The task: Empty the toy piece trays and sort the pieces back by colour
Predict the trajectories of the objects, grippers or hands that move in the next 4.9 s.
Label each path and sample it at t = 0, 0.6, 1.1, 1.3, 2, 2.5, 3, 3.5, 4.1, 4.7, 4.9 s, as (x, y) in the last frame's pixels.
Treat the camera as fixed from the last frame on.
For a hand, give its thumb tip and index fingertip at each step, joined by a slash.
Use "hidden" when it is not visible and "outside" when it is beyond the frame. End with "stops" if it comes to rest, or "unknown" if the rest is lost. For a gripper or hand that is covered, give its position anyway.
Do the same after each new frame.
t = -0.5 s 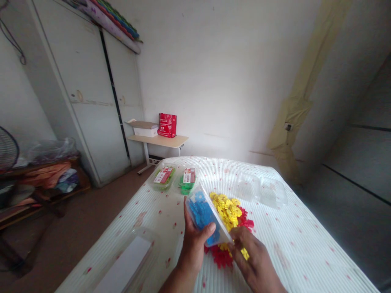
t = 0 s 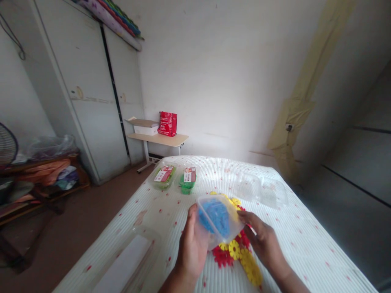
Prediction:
clear plastic tray: (211, 221) (213, 224) (216, 229) (218, 228) (222, 219) (230, 211) (224, 210) (224, 207) (227, 192) (225, 179) (227, 179)
clear plastic lid: (221, 216) (220, 219) (223, 230) (229, 230) (267, 205) (262, 202) (257, 197) (255, 189) (246, 165) (292, 182) (281, 184)
bunch of blue toy pieces: (214, 217) (215, 221) (212, 219) (210, 218) (214, 208) (222, 224) (222, 220) stops
left hand: (192, 211)/(203, 201) (194, 210)/(213, 208) (198, 214)/(207, 211) (199, 212)/(203, 203) (224, 209)/(210, 190) (231, 218)/(224, 188) (225, 223)/(213, 192) (207, 196)/(201, 185) (220, 186)/(216, 182) (220, 176)/(217, 175) (221, 177)/(217, 175)
right hand: (246, 224)/(239, 218) (246, 217)/(240, 215) (252, 216)/(246, 213) (261, 217)/(255, 209) (286, 214)/(285, 213) (280, 214)/(280, 212) (269, 212)/(271, 212) (252, 213)/(252, 216) (244, 185)/(245, 189) (286, 191)/(286, 194) (281, 194)/(281, 198)

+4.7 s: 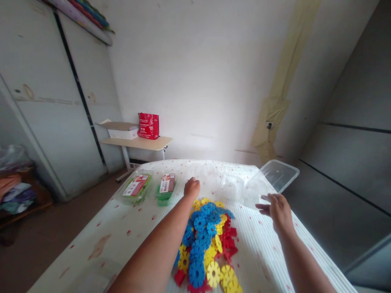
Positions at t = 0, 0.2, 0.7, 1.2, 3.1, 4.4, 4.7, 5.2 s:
clear plastic lid: (272, 183) (262, 185) (265, 183) (268, 181) outside (107, 266) (108, 263) (103, 265)
stack of clear lids with white label: (95, 279) (95, 279) (95, 279) (95, 279) outside (110, 265) (111, 263) (104, 266)
left hand: (202, 182)/(199, 180) (203, 181)/(200, 179) (209, 187)/(206, 184) (208, 186)/(204, 184) outside/(68, 283) (87, 252)/(92, 244) (84, 249)/(91, 243) (123, 222)/(130, 217)

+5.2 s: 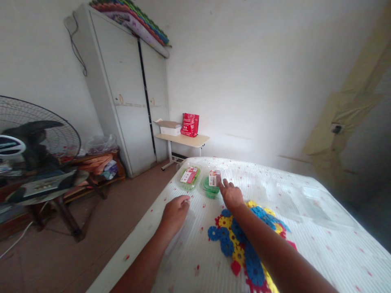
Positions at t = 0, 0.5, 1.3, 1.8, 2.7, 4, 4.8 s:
clear plastic tray: (212, 186) (213, 186) (214, 189) (234, 198) (273, 230) (242, 202) (232, 184)
clear lid with label: (214, 179) (215, 178) (240, 167) (316, 210) (318, 213) (323, 214) (327, 214)
bunch of green toy pieces: (211, 189) (212, 188) (215, 189) (234, 198) (272, 240) (288, 266) (288, 266)
left hand: (188, 202)/(191, 199) (206, 188)/(206, 190) (211, 190)/(210, 193) (225, 207)/(224, 211) (258, 251)/(266, 255) (231, 216)/(226, 217) (228, 183)/(221, 180)
right hand: (226, 188)/(218, 179) (225, 190)/(219, 181) (257, 180)/(253, 179) (348, 248)/(337, 238) (348, 250)/(337, 243) (348, 249)/(338, 242) (352, 252)/(342, 243)

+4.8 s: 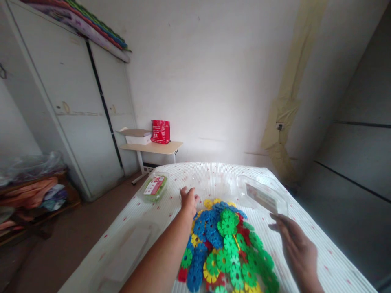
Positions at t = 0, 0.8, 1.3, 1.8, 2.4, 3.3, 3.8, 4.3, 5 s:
clear lid with label: (263, 198) (260, 198) (257, 198) (240, 214) (168, 247) (129, 254) stops
right hand: (279, 224)/(276, 219) (277, 224)/(273, 218) (277, 225)/(272, 220) (261, 236)/(254, 224) (197, 230)/(193, 225) (163, 230)/(158, 226) unknown

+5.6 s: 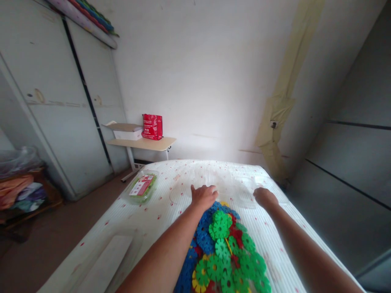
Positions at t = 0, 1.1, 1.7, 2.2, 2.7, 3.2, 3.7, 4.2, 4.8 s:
clear plastic tray: (142, 190) hidden (159, 206) (187, 258) (190, 259) (179, 267) (182, 257) (195, 277) (184, 253)
clear lid with label: (141, 185) hidden (156, 196) (188, 235) (190, 234) (187, 249) (193, 238) (193, 244) (193, 236)
bunch of lime green toy pieces: (142, 193) hidden (160, 207) (186, 262) (191, 264) (176, 270) (182, 257) (198, 279) (184, 255)
right hand: (257, 195)/(256, 196) (248, 186)/(244, 183) (215, 226)/(210, 205) (219, 251)/(216, 248) (222, 250)/(218, 242) (206, 274)/(201, 255) outside/(178, 289) (212, 260)/(203, 248) (206, 271)/(201, 260)

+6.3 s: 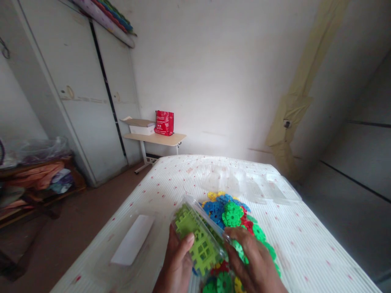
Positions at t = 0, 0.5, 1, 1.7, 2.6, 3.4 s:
clear plastic tray: (198, 236) (201, 240) (206, 238) (195, 234) (197, 213) (197, 215)
clear lid with label: (209, 220) (219, 222) (227, 216) (232, 212) (243, 214) (243, 213)
bunch of lime green toy pieces: (197, 238) (200, 241) (205, 238) (195, 234) (203, 245) (202, 269)
left hand: (192, 233)/(181, 212) (194, 233)/(190, 215) (198, 228)/(194, 210) (190, 214)/(181, 201) (195, 199)/(179, 177) (195, 204)/(182, 171)
right hand: (230, 248)/(225, 234) (225, 240)/(219, 227) (234, 230)/(229, 231) (239, 224)/(230, 217) (248, 225)/(243, 225) (248, 225)/(245, 234)

